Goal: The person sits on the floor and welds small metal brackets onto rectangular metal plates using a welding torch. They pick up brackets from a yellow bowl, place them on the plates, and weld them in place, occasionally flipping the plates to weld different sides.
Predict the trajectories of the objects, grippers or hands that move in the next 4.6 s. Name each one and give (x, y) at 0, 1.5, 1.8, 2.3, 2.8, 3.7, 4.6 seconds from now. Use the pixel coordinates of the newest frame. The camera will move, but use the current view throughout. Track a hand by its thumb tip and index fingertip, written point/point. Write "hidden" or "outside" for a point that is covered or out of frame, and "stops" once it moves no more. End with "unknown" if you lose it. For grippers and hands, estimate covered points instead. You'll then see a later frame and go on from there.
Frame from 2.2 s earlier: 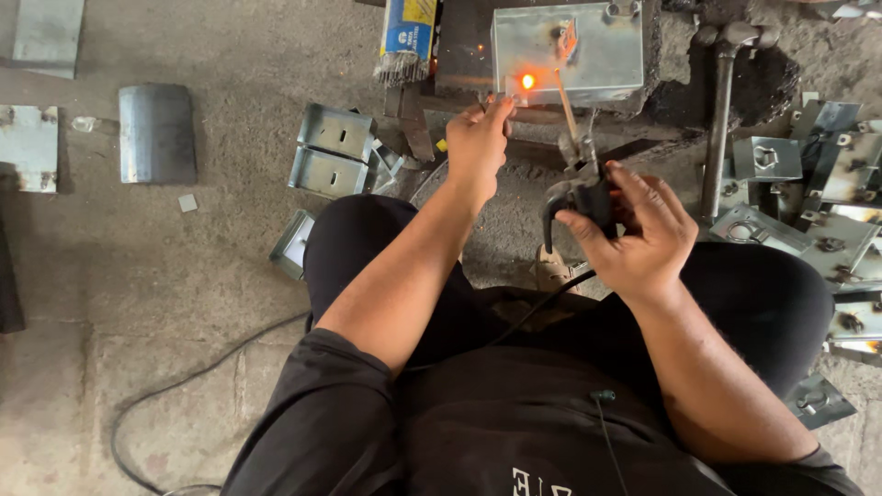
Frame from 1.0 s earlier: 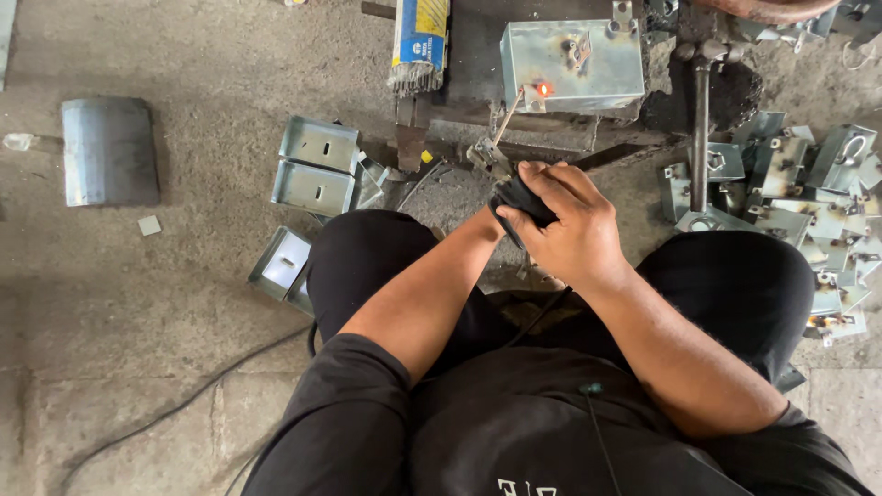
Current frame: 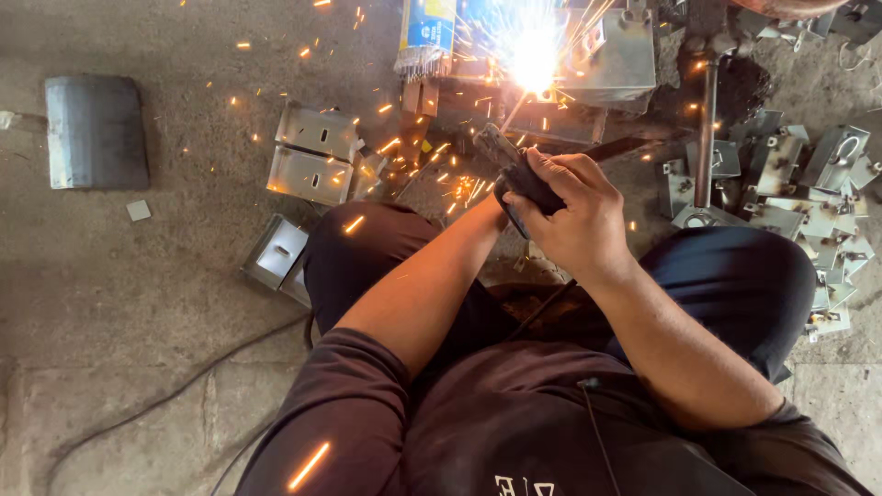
black welding electrode holder: (521, 176) (802, 195) (822, 300) (767, 361) (786, 409) (807, 340) (807, 340)
rectangular metal tray plate with corner tabs: (587, 55) (587, 55) (587, 55) (562, 52) (611, 39) (748, 202) (748, 202)
left hand: (554, 161)/(564, 166) (558, 128)/(546, 107) (546, 117)/(531, 108) (489, 77)/(493, 87) (564, 24)/(557, 35) (706, 240)/(703, 241) (325, 134)/(326, 135)
right hand: (511, 197)/(530, 149) (841, 192)/(803, 171) (828, 303)/(806, 284) (717, 348)/(697, 341) (704, 393)/(683, 390) (707, 432)/(702, 446) (703, 198)/(699, 212)

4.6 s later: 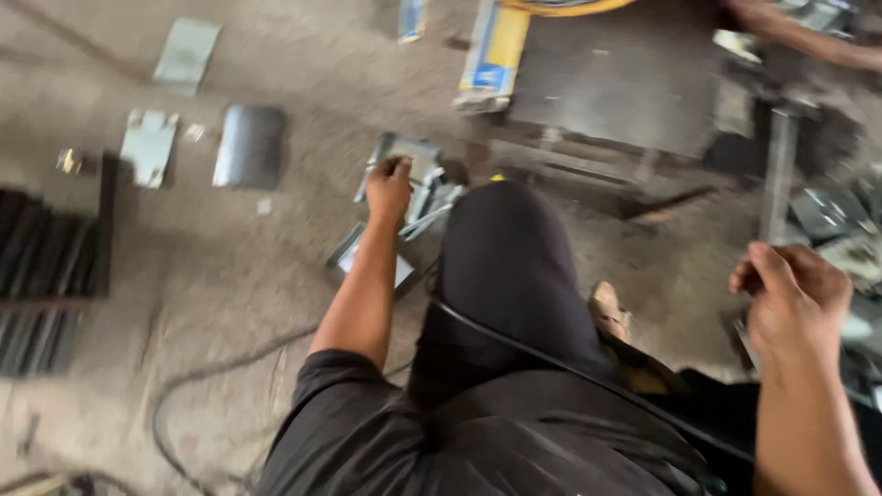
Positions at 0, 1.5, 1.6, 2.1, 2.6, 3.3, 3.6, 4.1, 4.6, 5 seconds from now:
rectangular slotted metal tray plate: hidden (490, 92) (556, 88) (639, 130) (636, 146) (657, 145) stops
metal ball-peen hammer: (781, 165) (781, 165) (781, 165) (781, 165) (781, 165) (781, 165) (781, 165) (781, 165) (820, 142) (807, 154)
metal ring handle with clip: hidden hidden hidden hidden hidden hidden hidden (790, 71) (644, 108) (649, 115)
left hand: (409, 163)/(412, 164) (421, 109)/(429, 99) (467, 76)/(476, 66) (570, 145)/(586, 105) (585, 211)/(601, 194) (818, 18)/outside (810, 55)/(786, 18) (823, 47)/(803, 41) (650, 79)/(658, 71) (666, 82)/(661, 74)
right hand: (762, 254)/(757, 269) (757, 213)/(748, 219) (777, 207)/(765, 214) (781, 203)/(774, 213) (670, 190)/(667, 191) (674, 194)/(685, 167) (676, 195)/(677, 185) (750, 191)/(736, 195) (789, 196)/(837, 171) (775, 215)/(794, 205)

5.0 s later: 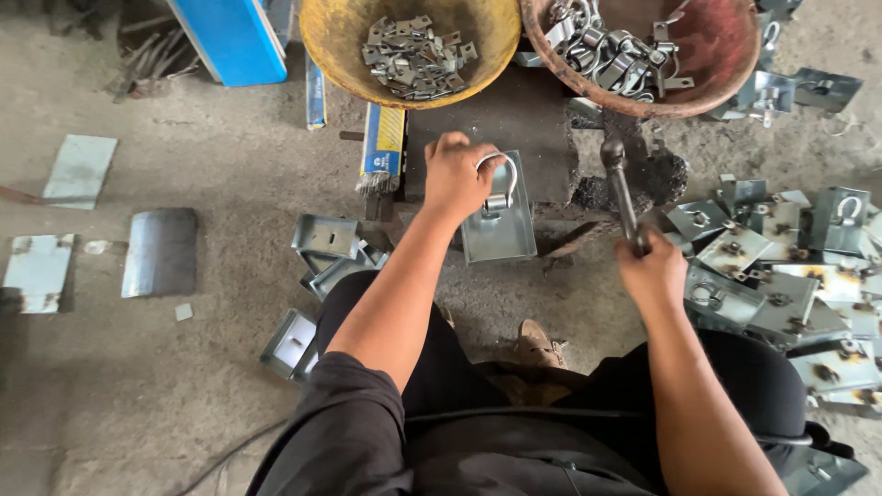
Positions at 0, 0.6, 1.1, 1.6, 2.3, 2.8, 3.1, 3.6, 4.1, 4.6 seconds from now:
black welding electrode holder: (824, 440) (824, 440) (824, 440) (824, 440) (824, 440) (824, 440) (804, 436) outside (644, 219) (640, 223)
rectangular slotted metal tray plate: (498, 208) (498, 208) (501, 205) (506, 210) (509, 163) (526, 166) stops
metal ball-peen hammer: (622, 193) (650, 200) (731, 221) (587, 223) (677, 200) (776, 217) stops
left hand: (501, 157)/(495, 152) (502, 147)/(495, 147) (490, 159)/(488, 144) (495, 168)/(495, 152) (503, 180)/(498, 162) (518, 154)/(514, 141) (508, 151)/(514, 142) (506, 148)/(511, 140) stops
right hand: (618, 244)/(630, 232) (652, 300)/(639, 292) (661, 290)/(670, 266) (596, 273)/(612, 257) (631, 244)/(648, 218) (796, 403)/(826, 416) (759, 405)/(737, 396) (862, 252)/(816, 242) (573, 235)/(604, 205) (570, 238)/(601, 208)

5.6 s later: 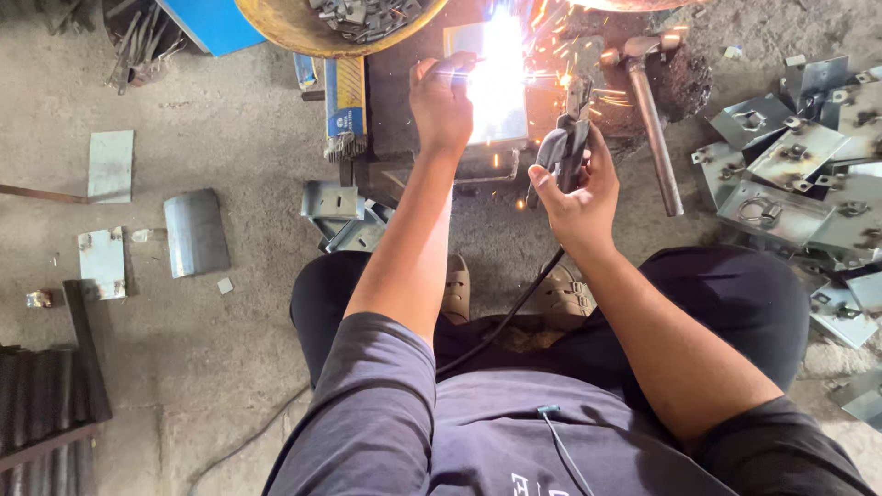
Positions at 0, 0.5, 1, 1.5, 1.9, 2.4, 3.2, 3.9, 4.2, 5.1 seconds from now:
black welding electrode holder: (568, 145) (563, 148) (564, 149) (620, 130) (631, 140) (623, 156) (628, 145) (639, 167) (589, 181) (573, 176)
rectangular slotted metal tray plate: (489, 85) (489, 85) (489, 85) (489, 85) (484, 96) (470, 96) (484, 94) (467, 127) (467, 122) (472, 111)
left hand: (462, 71)/(469, 60) (463, 69)/(469, 57) (460, 74)/(471, 59) (466, 67)/(471, 58) (445, 74)/(437, 56) (506, 139)/(435, 114) (425, 145)/(494, 136) (415, 178)/(401, 94) (410, 175)/(399, 90) (414, 172)/(401, 84)
right hand: (536, 168)/(569, 122) (531, 170)/(563, 124) (531, 170)/(567, 121) (587, 143)/(636, 104) (583, 153)/(662, 107) (580, 163)/(656, 109) (577, 158)/(644, 106) (599, 185)/(644, 136) (564, 200)/(591, 148) (554, 198)/(576, 146)

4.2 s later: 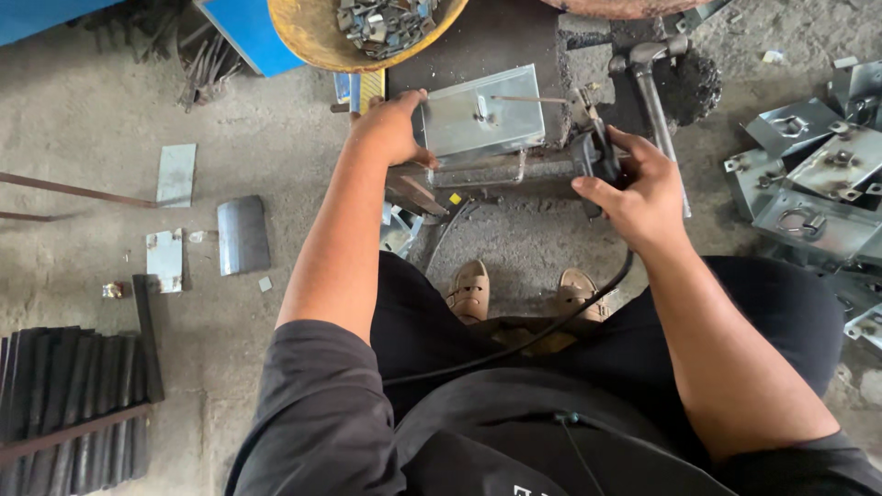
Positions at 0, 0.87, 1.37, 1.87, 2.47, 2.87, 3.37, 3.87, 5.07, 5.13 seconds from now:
black welding electrode holder: (597, 154) (583, 149) (584, 146) (584, 153) (613, 126) (476, 190) (485, 174) (484, 170) stops
left hand: (431, 171)/(420, 90) (435, 167)/(422, 84) (438, 168)/(423, 87) (440, 168)/(426, 88) (523, 211)/(512, 162) (557, 249)/(571, 230) (557, 240)/(568, 221) (555, 245)/(564, 220) (555, 247)/(559, 224) (555, 247)/(558, 225)
right hand: (581, 184)/(608, 133) (570, 182)/(592, 131) (570, 181)/(591, 130) (572, 184)/(591, 134) (602, 164)/(625, 87) (489, 221)/(474, 174) (496, 209)/(486, 161) (496, 206)/(484, 159) (503, 198)/(493, 151) (503, 198)/(492, 150)

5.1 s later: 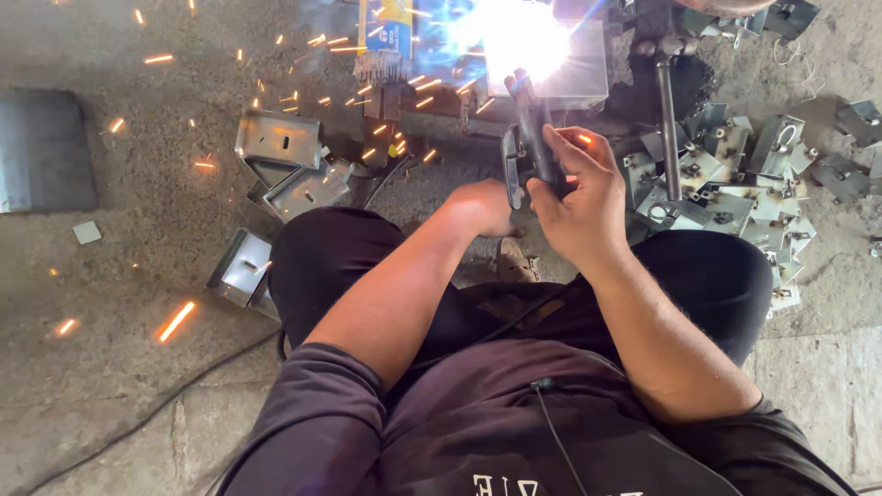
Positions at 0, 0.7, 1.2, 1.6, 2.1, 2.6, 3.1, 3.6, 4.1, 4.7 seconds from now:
black welding electrode holder: (532, 143) (715, 139) (667, 126) (656, 125) (654, 129) (654, 122) (635, 127) (615, 147) (530, 152) (541, 134)
small metal bracket: hidden hidden hidden hidden outside outside outside (433, 96) (387, 48) (409, 55)
left hand: (513, 234)/(511, 212) (502, 202)/(504, 147) outside outside outside outside outside (422, 109)/(423, 100) (380, 48)/(378, 51) (399, 63)/(397, 64)
right hand: (536, 182)/(545, 127) (739, 150)/(709, 133) (700, 145)/(667, 113) (686, 146)/(655, 119) (681, 148)/(651, 122) (682, 141)/(650, 109) (663, 149)/(634, 115) (636, 164)/(621, 125) (534, 190)/(542, 162) (540, 171)/(547, 143)

